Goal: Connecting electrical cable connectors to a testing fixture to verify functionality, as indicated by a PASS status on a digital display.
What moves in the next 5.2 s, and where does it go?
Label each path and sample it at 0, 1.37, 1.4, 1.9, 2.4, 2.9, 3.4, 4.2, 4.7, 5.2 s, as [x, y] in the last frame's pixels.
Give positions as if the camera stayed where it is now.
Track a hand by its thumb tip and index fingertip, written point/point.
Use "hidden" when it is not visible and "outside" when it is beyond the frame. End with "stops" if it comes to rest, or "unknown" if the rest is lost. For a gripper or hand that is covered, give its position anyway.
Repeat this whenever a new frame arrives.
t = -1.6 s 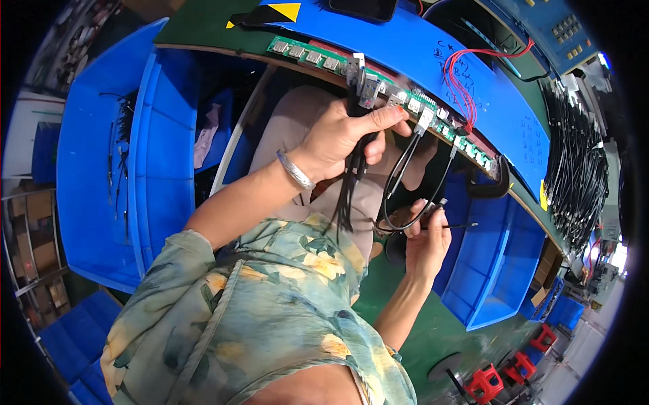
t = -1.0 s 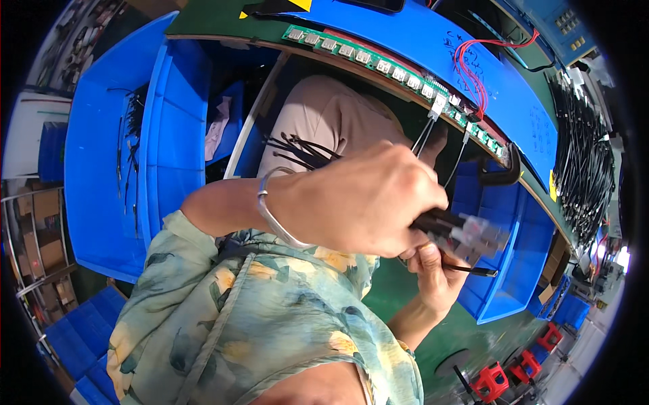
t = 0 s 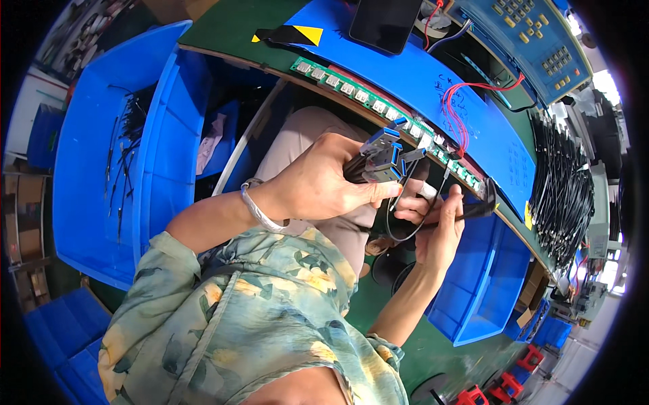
bundle of black USB cables with silver plugs: [363, 168] [386, 150] [389, 149] [387, 161] [397, 196] [386, 188] [392, 196] [350, 176] [386, 151] [385, 153]
bunch of black cables: [436, 223] [415, 220] [414, 218] [400, 228] [383, 248] [437, 237] [444, 223] [455, 278] [442, 210] [441, 205]
left hand: [395, 192]/[383, 193] [404, 164]/[393, 160] [408, 165]/[398, 161] [405, 176]/[399, 180] [407, 218]/[400, 200] [412, 213]/[402, 214] [410, 200]/[403, 206] [386, 186]/[382, 198] [415, 158]/[409, 168] [415, 161]/[410, 166]
right hand: [460, 192]/[430, 183] [453, 171]/[427, 172] [453, 170]/[426, 172] [432, 188]/[401, 197] [385, 212]/[379, 221] [429, 218]/[423, 217] [437, 202]/[440, 195] [489, 261]/[482, 246] [452, 186]/[441, 198] [447, 180]/[435, 191]

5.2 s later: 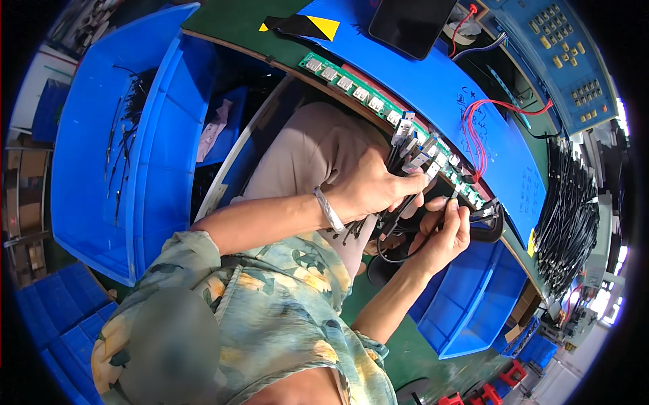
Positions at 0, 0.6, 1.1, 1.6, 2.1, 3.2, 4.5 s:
bundle of black USB cables with silver plugs: [396, 167] [402, 158] [393, 174] [391, 178] [407, 219] [391, 188] [400, 172]
bunch of black cables: [446, 228] [447, 224] [424, 242] [396, 247] [388, 254] [444, 240] [445, 236]
left hand: [427, 179]/[420, 184] [434, 168]/[427, 182] [426, 187]/[422, 197] [424, 191]/[423, 194] [421, 231]/[415, 218] [421, 204]/[417, 212] [431, 182]/[423, 194]
right hand: [457, 202]/[443, 213] [461, 201]/[452, 211] [443, 225]/[433, 234] [420, 223]/[409, 222] [394, 217]/[393, 218] [441, 221]/[434, 224] [460, 214]/[441, 224]

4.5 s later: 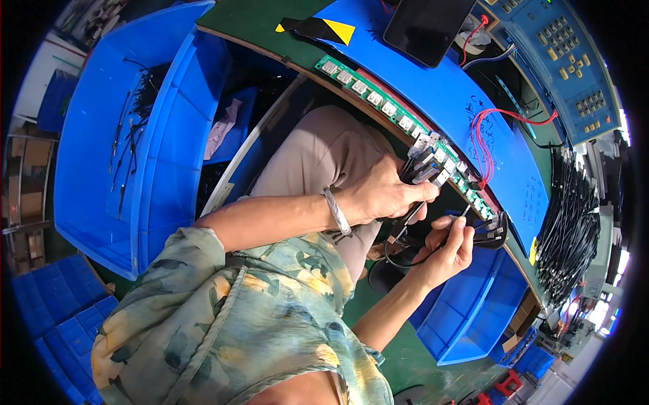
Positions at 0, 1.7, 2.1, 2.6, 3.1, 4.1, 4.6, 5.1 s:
bundle of black USB cables with silver plugs: [410, 176] [415, 167] [414, 166] [396, 177] [397, 214] [384, 198] [411, 172] [418, 167]
bunch of black cables: [451, 241] [450, 228] [441, 237] [421, 270] [446, 240] [454, 296] [455, 250] [451, 238]
left hand: [440, 187]/[432, 198] [443, 182]/[437, 191] [445, 183]/[439, 190] [425, 189]/[417, 194] [417, 243]/[409, 248] [415, 216]/[411, 228] [439, 186]/[434, 197] [449, 182]/[442, 191]
right hand: [466, 219]/[448, 229] [465, 208]/[461, 213] [454, 220]/[441, 219] [438, 257]/[427, 266] [430, 221]/[432, 224] [490, 285]/[481, 274] [473, 234]/[455, 234] [462, 213]/[446, 219]

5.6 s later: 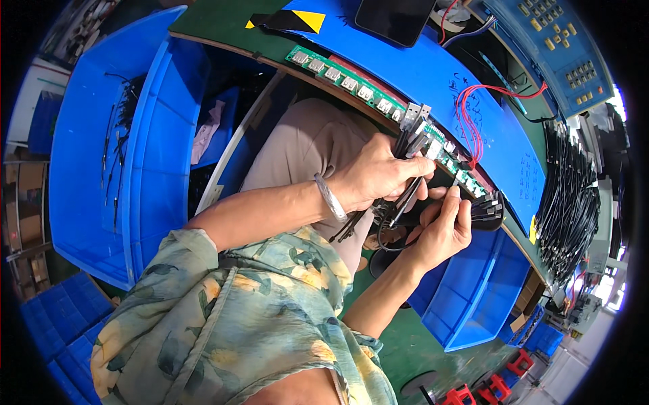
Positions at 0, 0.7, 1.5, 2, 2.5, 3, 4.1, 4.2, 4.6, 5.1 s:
bundle of black USB cables with silver plugs: [402, 152] [395, 192] [378, 188] [380, 174] [364, 213] [385, 163] [395, 155] stops
bunch of black cables: [446, 221] [438, 244] [449, 234] [422, 247] [442, 285] [450, 262] [439, 225] [439, 225] [436, 218] [433, 214]
left hand: [434, 165]/[430, 173] [416, 218]/[409, 220] [407, 191]/[410, 194] [417, 180]/[419, 192] [403, 229]/[400, 244] [419, 173]/[416, 185] [427, 168]/[422, 179] stops
right hand: [458, 191]/[442, 196] [427, 228]/[427, 239] [457, 213]/[451, 211] [416, 230]/[404, 249] [475, 273]/[467, 259] [476, 240]/[463, 240] [444, 198]/[434, 199] [448, 198]/[434, 200] [454, 199]/[440, 207] [457, 200]/[450, 212]

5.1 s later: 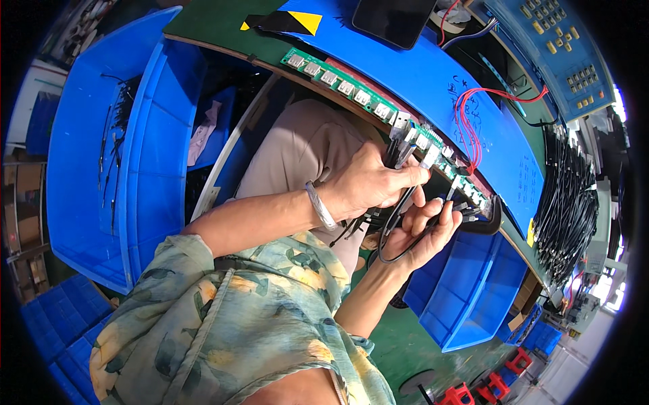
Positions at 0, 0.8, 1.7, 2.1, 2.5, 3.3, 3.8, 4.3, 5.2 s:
bundle of black USB cables with silver plugs: [392, 160] [391, 161] [386, 212] [384, 215] [392, 205] [384, 212] [335, 198] [381, 171] [395, 166]
bunch of black cables: [431, 219] [433, 216] [434, 225] [431, 226] [445, 230] [415, 284] [451, 278] [449, 253] [439, 226]
left hand: [427, 172]/[422, 184] [426, 173]/[421, 183] [404, 251]/[392, 256] [398, 246]/[388, 255] [411, 211]/[401, 220] [415, 225]/[411, 239] [368, 205]/[367, 217] [412, 180]/[409, 195] [425, 175]/[417, 191]
right hand: [455, 205]/[447, 217] [455, 205]/[453, 211] [417, 215]/[414, 217] [412, 215]/[413, 224] [428, 215]/[433, 212] [436, 268]/[422, 268] [475, 275]/[466, 265] [458, 232]/[442, 245] [438, 202]/[427, 219]

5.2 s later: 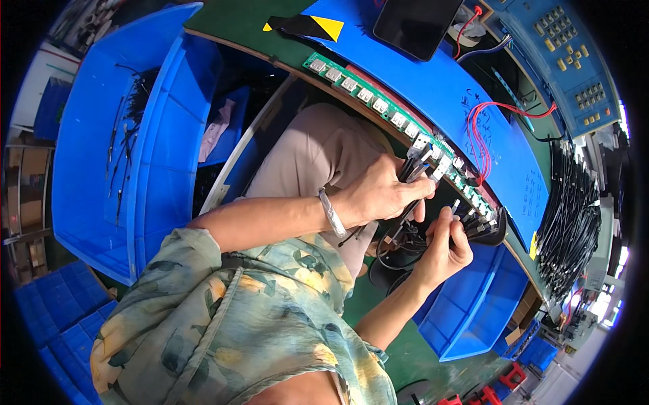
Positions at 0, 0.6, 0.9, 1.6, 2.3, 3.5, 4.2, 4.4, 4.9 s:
bundle of black USB cables with silver plugs: [407, 174] [412, 168] [412, 167] [413, 166] [402, 183] [370, 164] [334, 190] [369, 194] [400, 174]
bunch of black cables: [446, 235] [450, 228] [451, 225] [447, 224] [426, 277] [423, 273] [456, 268] [452, 256] [450, 238]
left hand: [435, 184]/[427, 200] [439, 179]/[435, 192] [440, 179]/[436, 190] [438, 179]/[434, 193] [433, 207]/[421, 207] [407, 176]/[427, 190] [366, 209]/[363, 222] [400, 208]/[396, 222] [433, 189]/[427, 201]
right hand: [446, 212]/[434, 227] [448, 203]/[434, 218] [453, 204]/[438, 212] [463, 203]/[459, 210] [434, 268]/[427, 277] [426, 262]/[419, 269] [474, 256]/[462, 260] [466, 240]/[454, 245] [461, 217]/[445, 224]

